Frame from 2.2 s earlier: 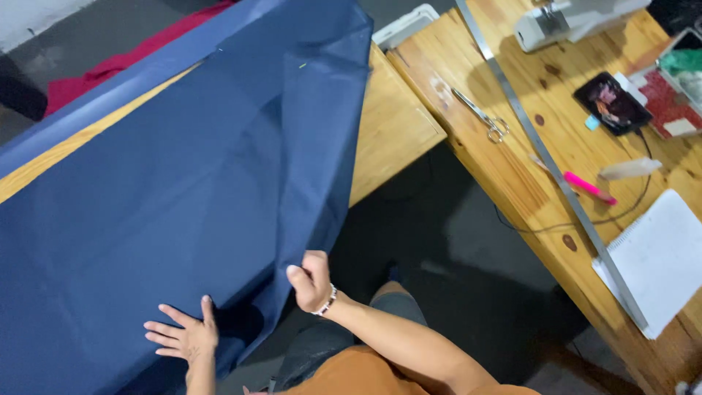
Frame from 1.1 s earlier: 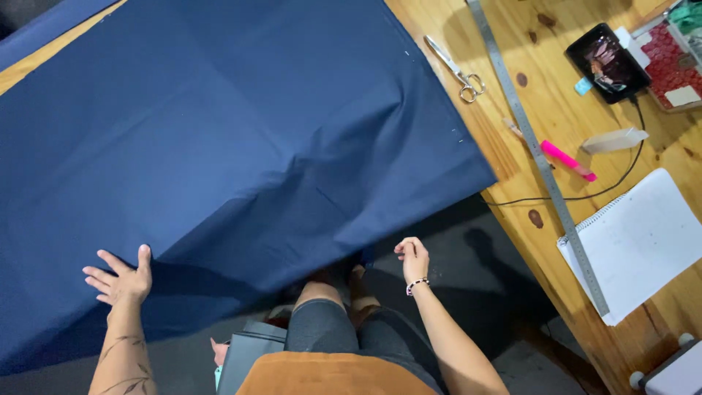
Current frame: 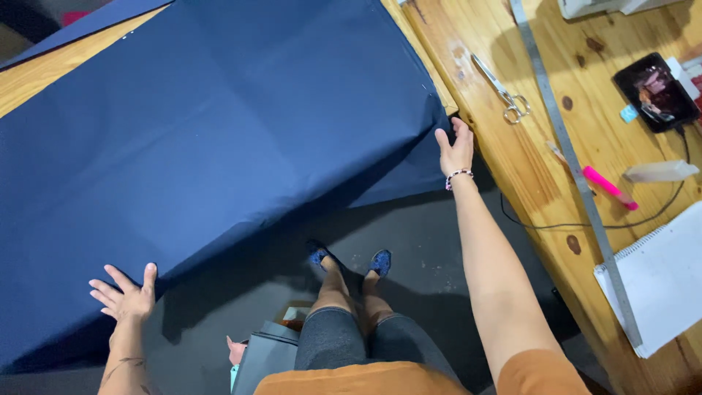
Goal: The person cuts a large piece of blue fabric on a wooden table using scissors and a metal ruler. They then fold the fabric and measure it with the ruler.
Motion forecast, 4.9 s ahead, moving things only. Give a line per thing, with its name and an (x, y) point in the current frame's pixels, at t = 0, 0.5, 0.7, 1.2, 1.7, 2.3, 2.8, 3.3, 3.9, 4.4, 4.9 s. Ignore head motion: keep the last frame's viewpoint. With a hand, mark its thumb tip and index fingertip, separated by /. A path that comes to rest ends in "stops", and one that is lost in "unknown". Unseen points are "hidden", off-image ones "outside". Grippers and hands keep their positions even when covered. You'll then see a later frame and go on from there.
left hand: (150, 265)/(106, 269) (147, 265)/(101, 269) (148, 267)/(102, 269) (161, 264)/(124, 255) (198, 266)/(185, 254) (252, 284)/(251, 278) (264, 306)/(264, 300) (267, 275)/(267, 269) (289, 268)/(290, 261) (255, 255)/(216, 245) (252, 272)/(246, 269)
right hand: (438, 130)/(453, 119) (452, 130)/(450, 142) (455, 136)/(456, 132) (416, 186)/(421, 179) (366, 201)/(367, 194) (308, 225)/(307, 222) (256, 222)/(254, 220) (296, 215)/(294, 212) (314, 213)/(313, 210) (300, 179)/(310, 145) (271, 186)/(275, 168)

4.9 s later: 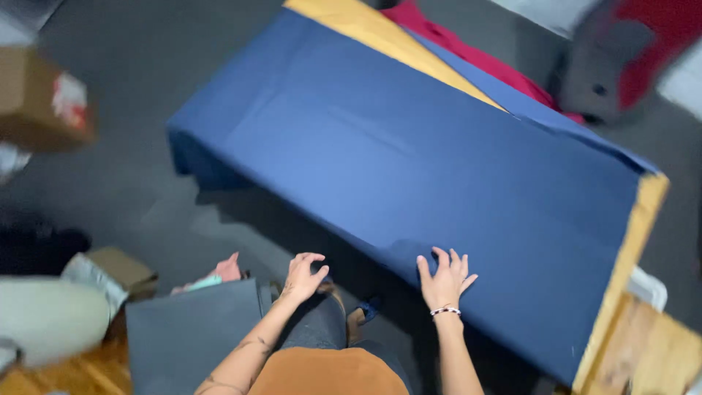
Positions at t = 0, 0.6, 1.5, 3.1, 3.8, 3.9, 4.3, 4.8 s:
large blue fabric: (422, 176) (422, 176) (365, 138) (324, 111) (369, 128) (363, 134) (360, 156) (421, 190)
left hand: (327, 268)/(324, 259) (239, 216)/(243, 216) (235, 191)/(231, 191) (141, 229)/(128, 231) (147, 243)/(150, 231) (111, 245)/(133, 227) (103, 186)/(117, 187) (304, 294)/(340, 277)
right hand: (420, 259)/(433, 251) (299, 52)/(299, 50) (298, 1)/outside unknown

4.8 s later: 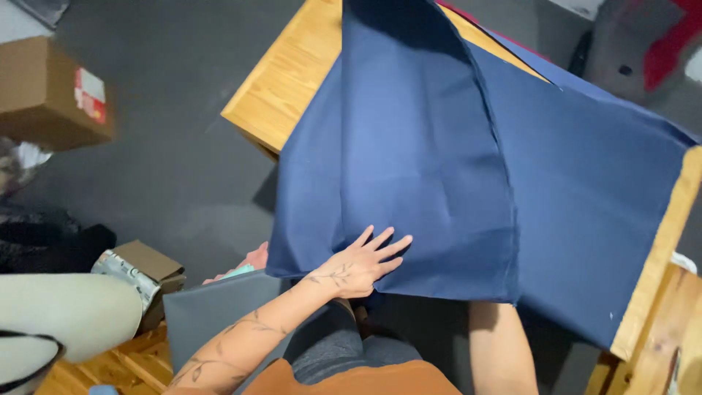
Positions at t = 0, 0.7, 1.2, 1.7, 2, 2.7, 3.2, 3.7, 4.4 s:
large blue fabric: (461, 176) (468, 189) (465, 175) (453, 172) (456, 165) (434, 170) (477, 162) (492, 162) (492, 145)
left hand: (364, 280)/(398, 262) (350, 314)/(393, 299) (338, 293)/(342, 289) (293, 197)/(285, 189) (285, 204)/(299, 217) (262, 233)/(260, 238) (255, 197)/(243, 197) (387, 93)/(383, 65) (403, 65)/(399, 42)
right hand: (445, 192)/(444, 180) (480, 266)/(491, 278) (475, 289)/(493, 289) (502, 279)/(513, 293) (535, 248)/(543, 263) (538, 254)/(544, 265) (526, 255)/(532, 264) (511, 261)/(514, 269) (573, 132)/(579, 141)

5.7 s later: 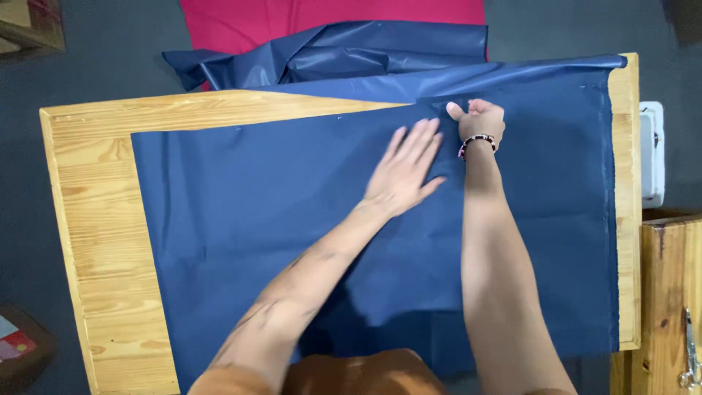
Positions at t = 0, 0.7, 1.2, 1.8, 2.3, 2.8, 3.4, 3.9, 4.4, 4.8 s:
large blue fabric: (378, 230) (380, 224) (380, 223) (388, 223) (386, 231) (379, 236) (392, 224) (397, 229) (381, 213) (377, 212)
left hand: (441, 181)/(437, 135) (447, 173)/(444, 119) (450, 175)/(445, 120) (334, 180)/(313, 142) (230, 185)/(194, 155) (231, 190)/(188, 157) (263, 182)/(223, 160) (382, 194)/(378, 176) (351, 198)/(345, 186) (340, 200)/(336, 188)
right hand: (450, 109)/(467, 107) (448, 105)/(461, 103) (461, 99)/(467, 95) (425, 126)/(442, 102) (405, 147)/(434, 105) (412, 137)/(431, 103) (453, 119)/(482, 100) (387, 211)/(385, 200) (339, 186)/(337, 179) (333, 189)/(335, 186)

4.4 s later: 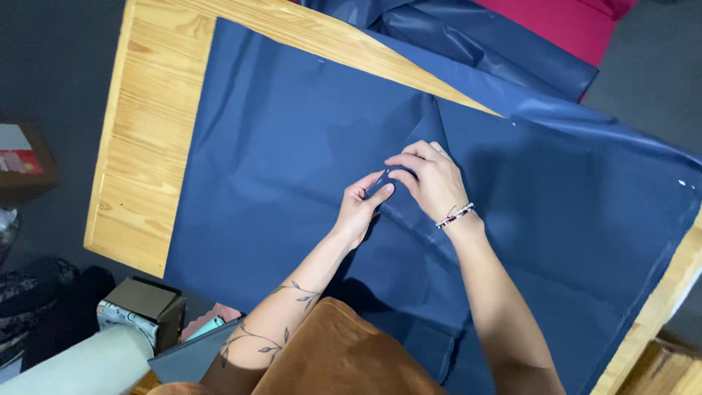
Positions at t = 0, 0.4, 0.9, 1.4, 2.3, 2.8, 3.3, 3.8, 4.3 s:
large blue fabric: (417, 214) (415, 212) (412, 215) (415, 215) (416, 217) (413, 214) (412, 219) (415, 221) (431, 232)
left hand: (394, 185)/(394, 171) (383, 183)/(385, 169) (386, 183)/(388, 173) (378, 179)/(382, 174) (368, 182)/(373, 186) (368, 184)/(369, 178) (369, 183)/(376, 172) (370, 176)/(376, 167) (491, 183)/(510, 164)
right hand: (392, 170)/(393, 162) (383, 169)/(386, 167) (414, 148)/(411, 146) (386, 164)/(390, 162) (385, 166)/(385, 161) (385, 163)/(385, 160) (386, 163)/(386, 161) (386, 169)/(387, 162) (549, 276)/(534, 267)

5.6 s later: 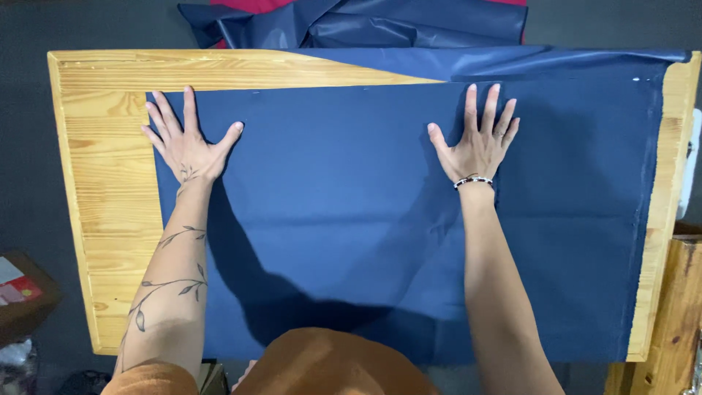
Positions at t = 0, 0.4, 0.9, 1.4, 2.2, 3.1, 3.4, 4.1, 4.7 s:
long metal ruler: hidden hidden hidden hidden outside outside outside outside (410, 293)
left hand: (240, 126)/(188, 87) (241, 126)/(187, 87) (275, 157)/(233, 124) (386, 271)/(378, 229) (383, 274)/(371, 226) (501, 376)/(510, 357) outside/(547, 388) outside (248, 272)/(227, 265)
right hand: (429, 129)/(472, 88) (433, 126)/(475, 86) (435, 118)/(481, 81) (438, 148)/(478, 117) outside outside outside outside (478, 240)/(479, 242)

